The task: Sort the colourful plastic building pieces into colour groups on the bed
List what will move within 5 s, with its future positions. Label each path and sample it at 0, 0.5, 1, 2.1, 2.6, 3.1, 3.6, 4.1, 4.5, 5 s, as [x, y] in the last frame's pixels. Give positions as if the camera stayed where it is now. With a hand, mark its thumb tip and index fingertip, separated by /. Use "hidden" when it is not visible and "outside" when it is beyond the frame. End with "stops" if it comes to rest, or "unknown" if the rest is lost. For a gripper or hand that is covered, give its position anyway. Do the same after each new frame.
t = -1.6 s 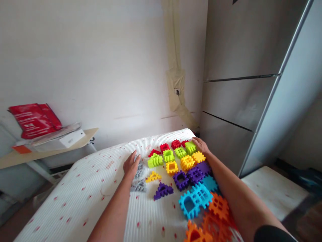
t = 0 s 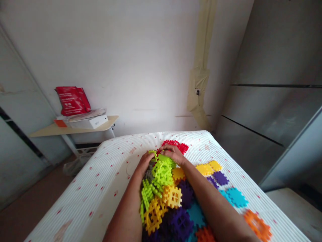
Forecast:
pile of colourful plastic building pieces: [174, 195] [168, 199] [169, 202] [174, 212] [172, 216] [173, 208] [175, 209] [170, 220] [163, 215] [161, 210]
left hand: [155, 154]/[159, 153] [135, 163]/[137, 158] [152, 178]/[154, 162] outside/[121, 195] outside/[138, 203] [163, 236]/[164, 200] [155, 206]/[158, 195] [150, 183]/[151, 170] [142, 207]/[146, 195] [143, 223]/[145, 224]
right hand: [162, 154]/[160, 152] [162, 147]/[163, 143] [161, 156]/[161, 148] [203, 169]/[205, 157] [183, 184]/[181, 169] [172, 183]/[163, 168] [190, 187]/[182, 164] unknown

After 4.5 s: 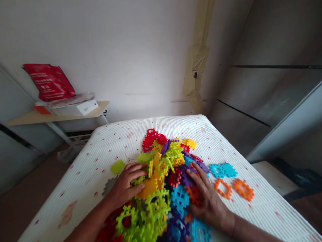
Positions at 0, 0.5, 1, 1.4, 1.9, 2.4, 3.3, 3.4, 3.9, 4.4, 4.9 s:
pile of colourful plastic building pieces: [164, 188] [163, 185] [161, 185] [162, 184] [161, 184] [156, 187] [153, 211] [153, 209] [155, 182] [155, 182] [154, 187]
left hand: [144, 184]/[147, 174] [147, 197]/[149, 197] [133, 167]/[131, 170] [149, 146]/[150, 141] [143, 157]/[144, 158] [134, 174]/[133, 176] outside outside outside/[155, 226] [175, 212]/[173, 184] [111, 168]/[113, 156]
right hand: [193, 203]/[188, 171] [157, 185]/[150, 161] [228, 173]/[229, 159] [197, 155]/[197, 144] [171, 147]/[170, 137] [146, 159]/[139, 151] outside outside [177, 199]/[171, 197] [170, 149]/[167, 142] [197, 173]/[196, 157]

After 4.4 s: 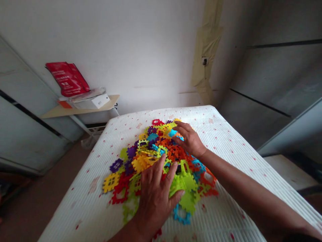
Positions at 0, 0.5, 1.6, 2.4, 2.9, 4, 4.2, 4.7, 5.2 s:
pile of colourful plastic building pieces: [161, 165] [161, 170] [160, 171] [158, 173] [157, 177] [156, 179] [155, 181] [156, 193] [154, 189]
left hand: [179, 190]/[177, 167] [124, 152]/[124, 143] [127, 129]/[129, 127] [144, 130]/[145, 130] [130, 147]/[130, 150] [129, 147]/[134, 144] [123, 144]/[128, 140] [131, 153]/[135, 149] [94, 202]/[99, 177]
right hand: [175, 137]/[172, 130] [201, 160]/[202, 145] [183, 125]/[182, 120] [157, 130]/[155, 124] [147, 153]/[138, 145] [158, 138]/[156, 135] [156, 141]/[152, 135] [157, 156]/[151, 149] outside

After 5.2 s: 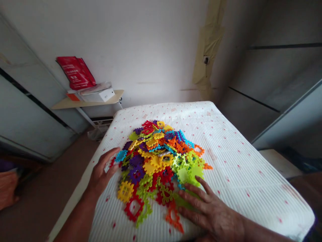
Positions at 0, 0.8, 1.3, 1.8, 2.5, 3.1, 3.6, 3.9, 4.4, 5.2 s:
pile of colourful plastic building pieces: [158, 165] [155, 155] [155, 156] [159, 156] stops
yellow square building piece: hidden hidden hidden [157, 149] [157, 149] [157, 149] [159, 140] [204, 125] [204, 126] [211, 121]
left hand: [116, 164]/[118, 150] [146, 190]/[141, 170] [127, 175]/[124, 164] [97, 174]/[100, 168] [114, 156]/[119, 157] [111, 149]/[114, 149] [110, 151]/[111, 151] [112, 151]/[112, 151] [113, 152]/[113, 151] unknown
right hand: outside/[180, 212] [165, 157]/[161, 149] [172, 147]/[169, 137] [212, 127]/[210, 127] [195, 131]/[192, 130] [176, 140]/[174, 137] [164, 138]/[162, 138] [209, 123]/[208, 122] [206, 132]/[205, 128] [210, 124]/[209, 123]

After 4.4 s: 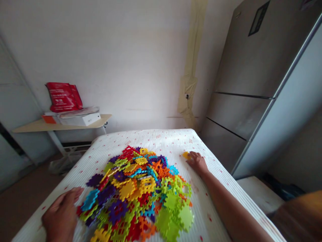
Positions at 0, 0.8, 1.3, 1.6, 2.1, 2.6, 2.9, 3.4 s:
yellow square building piece: [186, 155] [191, 150] [188, 140] stops
right hand: [189, 161]/[187, 157] [192, 152]/[192, 151] [191, 141]/[189, 142] [191, 140]/[189, 140] [191, 141]/[192, 138] unknown

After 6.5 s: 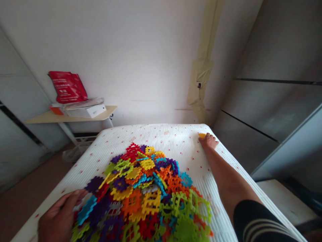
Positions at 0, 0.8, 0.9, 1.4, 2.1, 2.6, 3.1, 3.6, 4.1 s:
pile of colourful plastic building pieces: [143, 195] [143, 195] [143, 195] [143, 195] [143, 195] [143, 195] [143, 195] [143, 195] [142, 205]
left hand: [81, 192]/[82, 192] [74, 193]/[76, 192] [74, 194]/[76, 192] [73, 194]/[77, 192] [72, 195]/[78, 193] [74, 194]/[78, 193] [76, 196]/[80, 194] [78, 194]/[79, 193] [90, 214]/[94, 198]
right hand: [200, 138]/[206, 136] [203, 148]/[203, 146] [200, 149]/[200, 148] [141, 206]/[144, 211] [160, 172]/[155, 175] [143, 197]/[141, 196] [178, 157]/[172, 155] [189, 170]/[182, 167] [178, 174]/[174, 165]

